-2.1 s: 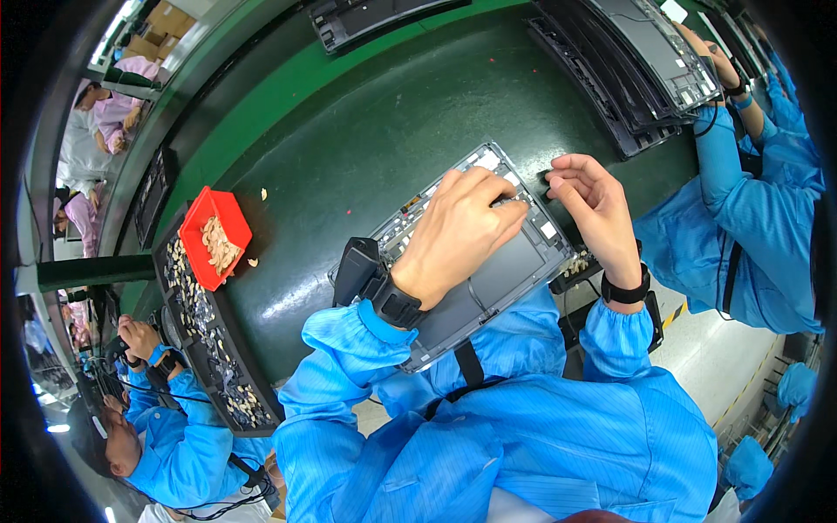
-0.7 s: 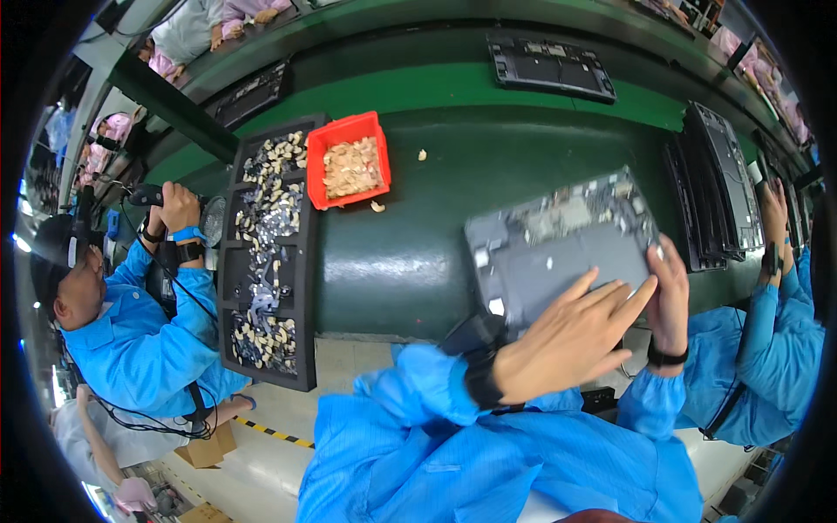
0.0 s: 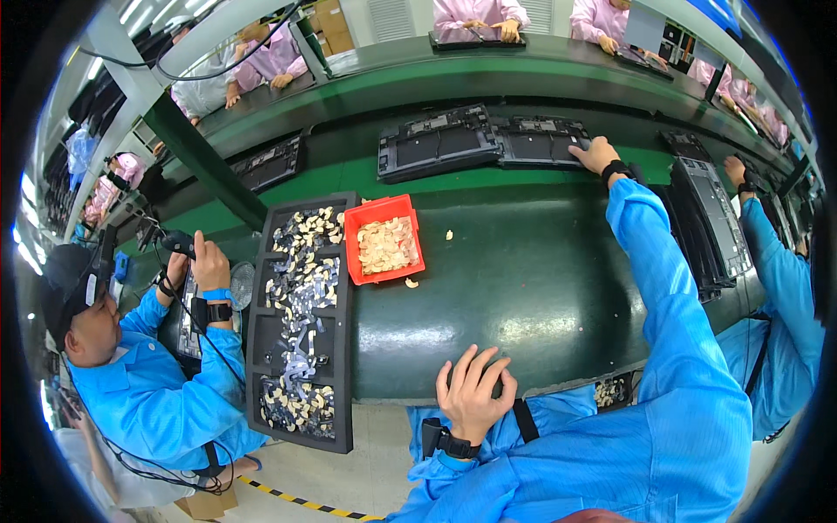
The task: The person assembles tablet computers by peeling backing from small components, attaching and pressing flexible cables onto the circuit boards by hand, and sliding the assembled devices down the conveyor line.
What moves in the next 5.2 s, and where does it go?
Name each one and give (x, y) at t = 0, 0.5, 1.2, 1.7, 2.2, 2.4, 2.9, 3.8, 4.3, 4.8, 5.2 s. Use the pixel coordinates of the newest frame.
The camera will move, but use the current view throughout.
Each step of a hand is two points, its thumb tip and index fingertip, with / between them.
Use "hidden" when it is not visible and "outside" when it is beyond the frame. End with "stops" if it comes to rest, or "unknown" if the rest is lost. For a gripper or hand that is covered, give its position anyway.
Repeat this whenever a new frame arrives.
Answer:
open tablet chassis: (543, 141) (570, 124) (564, 287) (563, 302) stops
black flex cable: hidden hidden (321, 269) (481, 317) (513, 312) (509, 318) (507, 324) (518, 311) (506, 319) (552, 294) (565, 311)
left hand: (501, 371)/(504, 362) (506, 366)/(503, 354) (322, 270)/(314, 265) (462, 333)/(465, 321) (500, 327)/(496, 317) (502, 324)/(498, 302) (493, 323)/(492, 315) (510, 318)/(510, 299) (492, 323)/(496, 313) (464, 275)/(463, 265) (559, 317)/(557, 302)
right hand: (568, 148)/(591, 147) (614, 119)/(613, 115) (634, 284)/(632, 263) (497, 329)/(472, 325) (521, 312)/(506, 298) (518, 331)/(509, 306) (522, 335)/(501, 323) (520, 315)/(502, 302) (516, 323)/(498, 314) (557, 304)/(542, 287) (563, 318)/(554, 302)

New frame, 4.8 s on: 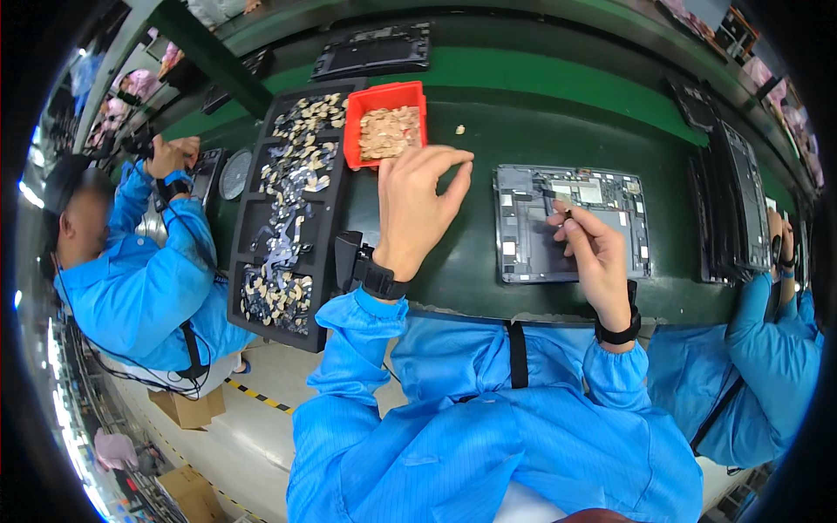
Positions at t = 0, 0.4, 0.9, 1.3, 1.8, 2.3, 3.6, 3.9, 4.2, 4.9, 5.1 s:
open tablet chassis: (573, 224) (573, 224) (573, 224) (573, 224) (573, 227) (570, 226) (562, 262) stops
black flex cable: (560, 213) (571, 234) (536, 237) (558, 218) (626, 239) (620, 232) (615, 247) (612, 252) stops
black flex cable: hidden hidden hidden hidden hidden (447, 167) (402, 182) stops
left hand: (465, 170)/(464, 160) (564, 238)/(564, 220) (523, 234)/(524, 226) (436, 147)/(445, 126) (544, 218)/(552, 196) (455, 170)/(455, 154) (579, 260)/(590, 235) (576, 268)/(593, 239) stops
right hand: (563, 225)/(550, 204) (568, 242)/(560, 222) (544, 248)/(531, 233) (567, 239)/(555, 221) (627, 260)/(619, 239) (619, 256)/(617, 229) (611, 240)/(613, 242) (613, 248)/(614, 249) stops

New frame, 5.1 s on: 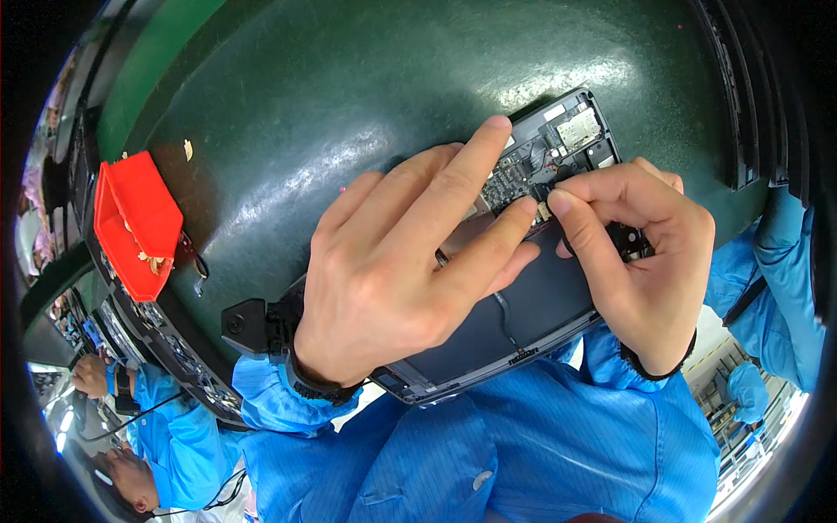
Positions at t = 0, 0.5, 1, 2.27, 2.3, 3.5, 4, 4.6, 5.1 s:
open tablet chassis: (477, 256) (477, 256) (477, 256) (477, 256) (477, 256) outside (146, 7) stops
open tablet chassis: hidden hidden hidden hidden hidden hidden hidden outside (517, 150)
black flex cable: (562, 207) (560, 212) (598, 204) hidden hidden hidden hidden hidden hidden
left hand: (500, 261)/(519, 205) (503, 245)/(516, 197) (570, 240)/(571, 194) (589, 219)/(593, 198) (589, 221)/(593, 197) (414, 307)/(397, 286) (408, 296)/(405, 289) (250, 290)/(232, 278) (236, 258)/(214, 246)
right hand: (565, 197)/(572, 202) (564, 191)/(565, 196) (619, 173)/(631, 121) (639, 161)/(642, 138) (641, 161)/(642, 139) unknown

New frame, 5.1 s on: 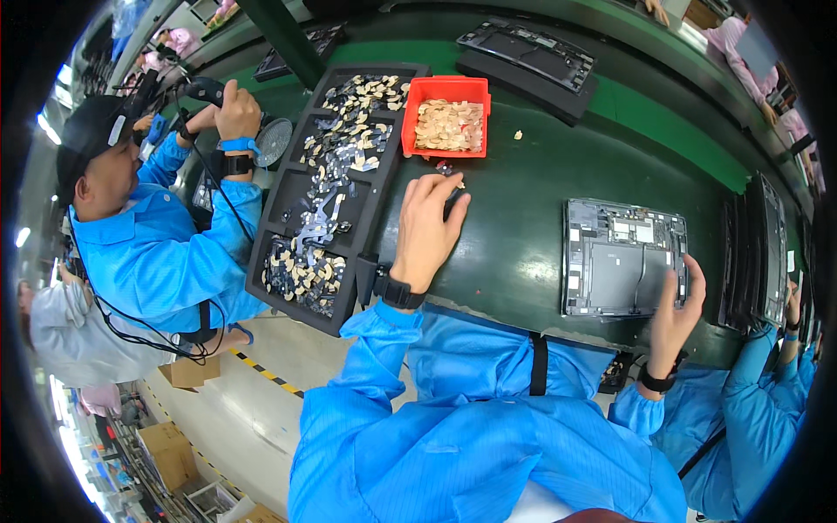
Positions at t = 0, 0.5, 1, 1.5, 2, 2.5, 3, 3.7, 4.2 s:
black flex cable: (450, 178) (462, 178) (462, 178) (462, 178) (473, 187) (510, 250) (506, 293) (564, 267) (553, 266)
left hand: (463, 198)/(459, 179) (494, 208)/(476, 176) (496, 196)/(479, 170) (504, 197)/(486, 167) (488, 259)/(478, 228) (484, 264)/(487, 248) (467, 309)/(479, 290) (536, 261)/(554, 251) (544, 251)/(555, 210)
right hand: (675, 274)/(686, 260) (419, 361)/(434, 332) (403, 433)/(404, 424) (427, 304)/(436, 296) (502, 188)/(481, 179) (522, 226)/(522, 219) (551, 160)/(528, 133) (595, 257)/(553, 283) (563, 265)/(554, 277)

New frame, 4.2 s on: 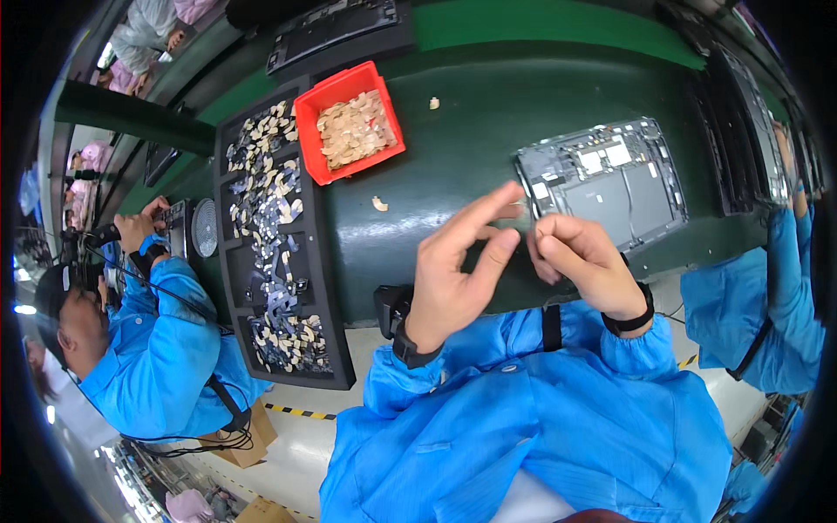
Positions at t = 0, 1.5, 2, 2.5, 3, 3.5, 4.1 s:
black flex cable: (530, 229) (581, 253) (566, 235) (579, 234) (570, 244) (580, 262) (568, 215)
left hand: (510, 233)/(504, 181) (569, 262)/(570, 237) (536, 243)/(528, 233) (567, 255)/(571, 235) (564, 265)/(573, 239) (573, 270)/(573, 251) (506, 177)/(487, 169)
right hand: (537, 240)/(532, 253) (584, 265)/(575, 241) (572, 255)/(560, 235) (571, 249)/(556, 237) (572, 260)/(560, 248) (575, 274)/(564, 267) (592, 233)/(580, 191)

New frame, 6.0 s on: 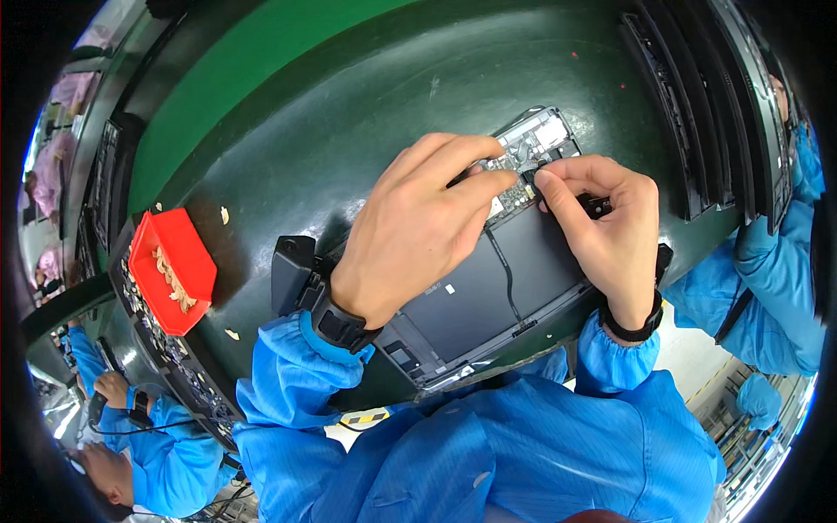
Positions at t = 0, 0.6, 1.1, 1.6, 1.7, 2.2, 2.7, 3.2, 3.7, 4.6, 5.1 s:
open tablet chassis: (471, 261) (471, 261) (471, 261) (471, 261) (471, 261) (471, 261) (471, 261) (477, 238) (463, 230) (471, 237) (472, 240)
black flex cable: (549, 186) (547, 185) (552, 185) (581, 184) (586, 184) (577, 191) (576, 190) hidden hidden (565, 180) (568, 180)
left hand: (477, 195)/(511, 178) (477, 196)/(510, 180) (482, 197)/(515, 180) (572, 214)/(577, 191) (570, 211)/(572, 188) (564, 209)/(569, 190) (565, 210)/(571, 193) (584, 287)/(579, 196) (567, 269)/(581, 185) (537, 208)/(540, 173) (539, 192)/(550, 167)
right hand: (545, 181)/(544, 176) (544, 181)/(543, 175) (543, 175)/(541, 169) (594, 154)/(587, 117) (614, 150)/(611, 113) (607, 158)/(608, 138) (606, 159)/(607, 139) (598, 197)/(595, 181) (593, 188)/(591, 177) (585, 196)/(589, 175) (582, 198)/(578, 169)

